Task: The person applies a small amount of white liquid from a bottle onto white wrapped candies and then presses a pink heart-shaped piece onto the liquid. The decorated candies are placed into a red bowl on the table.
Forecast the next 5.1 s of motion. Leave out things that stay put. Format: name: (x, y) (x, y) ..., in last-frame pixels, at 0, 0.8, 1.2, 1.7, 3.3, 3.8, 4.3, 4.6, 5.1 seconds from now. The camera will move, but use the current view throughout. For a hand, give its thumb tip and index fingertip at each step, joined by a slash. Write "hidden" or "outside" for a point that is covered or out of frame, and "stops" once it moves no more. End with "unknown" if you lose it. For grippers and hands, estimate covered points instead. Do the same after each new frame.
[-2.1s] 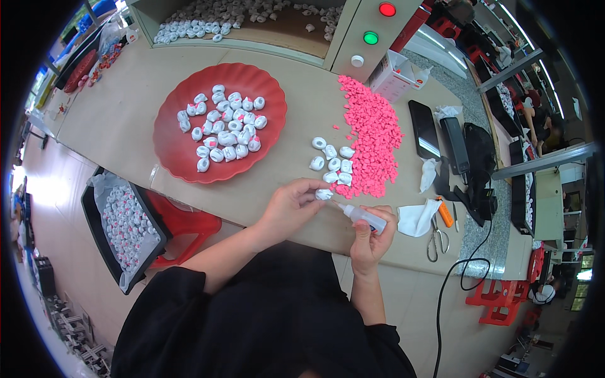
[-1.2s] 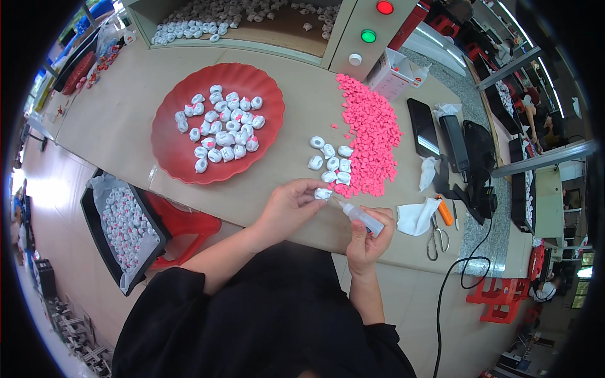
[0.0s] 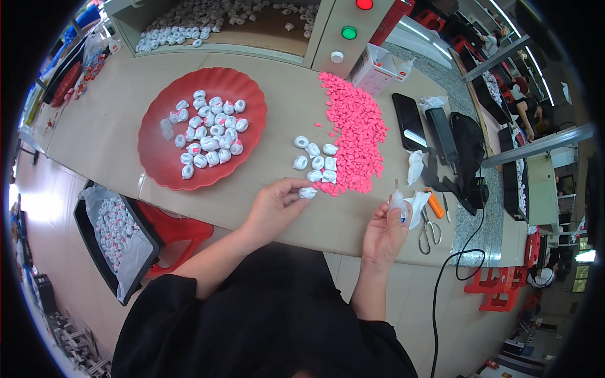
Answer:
small clear glue bottle: (398, 205) (379, 198) (354, 209) (342, 207) (343, 209) (347, 201) (362, 203) (352, 211) (350, 211)
white wrapped candy: (307, 193) (307, 193) (310, 194) (312, 200) (287, 180) hidden hidden hidden hidden
white wrapped candy: (301, 163) (301, 163) (301, 163) (301, 163) (301, 163) (302, 163) (306, 189) stops
pink heart-shaped piece: hidden hidden (329, 200) (315, 205) (295, 182) hidden hidden hidden hidden
left hand: (306, 202)/(311, 185) (306, 204)/(311, 187) (308, 203)/(315, 188) (308, 208)/(318, 192) (283, 183)/(285, 171) (298, 175)/(304, 156) (307, 199)/(308, 181) stops
right hand: (391, 209)/(397, 201) (370, 193)/(373, 189) (333, 203)/(335, 200) (319, 207)/(325, 203) (324, 206)/(329, 194) (347, 202)/(350, 185) (365, 208)/(367, 196) (348, 215)/(356, 203) (344, 214)/(355, 203)

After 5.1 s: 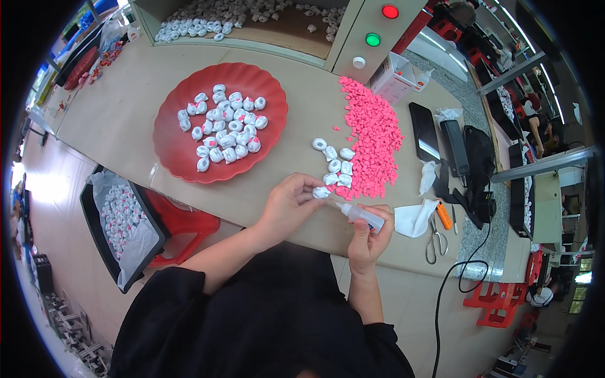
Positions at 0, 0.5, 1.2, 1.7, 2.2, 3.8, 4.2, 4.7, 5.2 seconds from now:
small clear glue bottle: (363, 216) (363, 216) (361, 217) (362, 216) (362, 217) (371, 204) (375, 225) (388, 219) (359, 213)
pink heart-shaped piece: hidden hidden hidden hidden hidden hidden (357, 211) (364, 207) (331, 204)
right hand: (358, 219)/(369, 209) (357, 219)/(367, 208) (353, 220)/(367, 209) (354, 218)/(367, 209) (355, 218)/(367, 210) (369, 197)/(370, 188) (367, 216)/(368, 211) (363, 212)/(365, 208) (336, 205)/(337, 202)

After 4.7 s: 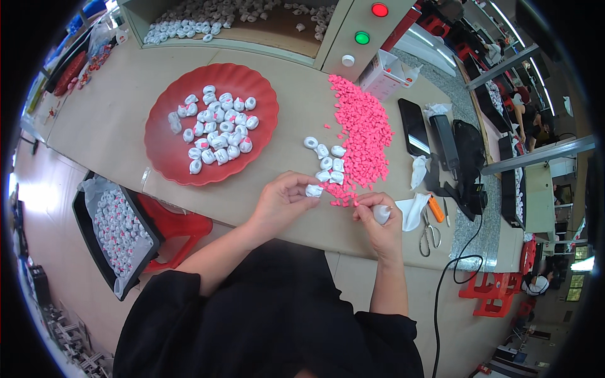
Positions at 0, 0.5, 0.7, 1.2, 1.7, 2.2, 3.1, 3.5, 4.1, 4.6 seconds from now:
small clear glue bottle: (381, 214) (352, 209) (350, 209) (345, 210) (340, 216) (344, 211) (349, 213) (360, 204) (374, 205) (362, 216)
white wrapped candy: (322, 176) (322, 176) (322, 176) (322, 176) (322, 176) (322, 176) (322, 176) (322, 175) (317, 188) (319, 193)
pink heart-shaped piece: (356, 203) (324, 201) (322, 201) (321, 198) (320, 201) (321, 197) (316, 187) hidden hidden hidden
left hand: (315, 201)/(317, 183) (315, 201)/(325, 188) (315, 203)/(325, 190) (316, 200)/(323, 188) (317, 200)/(323, 191) (319, 197)/(322, 189) (303, 184)/(306, 173) (310, 180)/(313, 165) (320, 197)/(323, 182) (320, 201)/(320, 186)
right hand: (356, 208)/(358, 203) (329, 202)/(330, 199) (327, 202)/(330, 199) (323, 201)/(325, 196) (323, 204)/(325, 200) (324, 201)/(324, 198) (330, 205)/(335, 196) (365, 201)/(360, 188) (381, 207)/(378, 196) (357, 219)/(366, 208)

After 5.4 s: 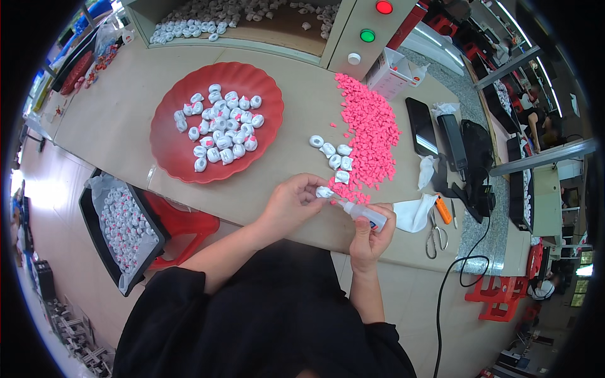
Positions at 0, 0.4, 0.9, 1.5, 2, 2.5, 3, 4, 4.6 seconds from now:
small clear glue bottle: (365, 215) (363, 216) (364, 217) (364, 217) (366, 216) (383, 209) (372, 212) (370, 212) (398, 208)
right hand: (359, 217)/(370, 208) (355, 218)/(369, 209) (352, 218)/(369, 210) (355, 217)/(369, 210) (363, 216)/(373, 208) (392, 208)/(386, 203) (372, 211)/(375, 205) (366, 210)/(373, 207) (391, 211)/(396, 202)

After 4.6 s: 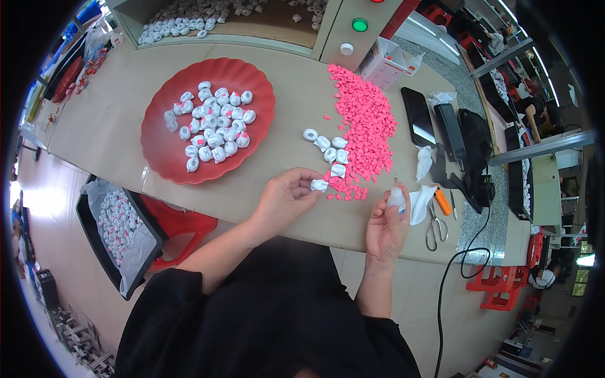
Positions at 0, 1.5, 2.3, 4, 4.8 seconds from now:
small clear glue bottle: (397, 200) (360, 208) (352, 209) stops
white wrapped candy: (319, 185) (325, 194) (321, 188) (323, 189) (254, 137)
pink heart-shaped piece: hidden (329, 200) (327, 190) (327, 193) (263, 136)
left hand: (318, 194)/(322, 179) (322, 201)/(329, 186) (321, 192)/(327, 182) (324, 194)/(333, 187) (267, 149)/(264, 133)
right hand: (390, 205)/(395, 195) (333, 201)/(338, 196) (329, 195)/(331, 187) (332, 198)/(332, 192) (348, 199)/(355, 187)

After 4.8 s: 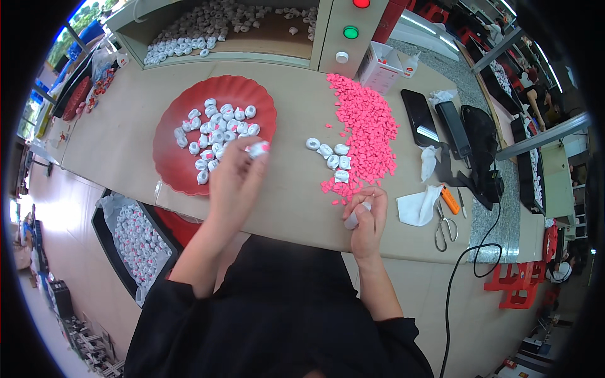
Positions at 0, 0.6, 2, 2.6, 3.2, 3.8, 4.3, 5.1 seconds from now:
small clear glue bottle: (357, 215) (367, 203) (365, 212) (365, 211) (363, 213) (364, 213) (364, 212) (398, 212)
white wrapped candy: (313, 144) (310, 164) (320, 193) stops
left hand: (270, 160)/(266, 145) (309, 171)/(310, 156) (320, 203)/(323, 185) stops
right hand: (352, 203)/(358, 191) (376, 202)/(375, 187) (360, 215)/(367, 204) (359, 214)/(367, 204) (355, 217)/(366, 206) (358, 214)/(366, 206) (360, 215)/(367, 206) (382, 207)/(384, 200)

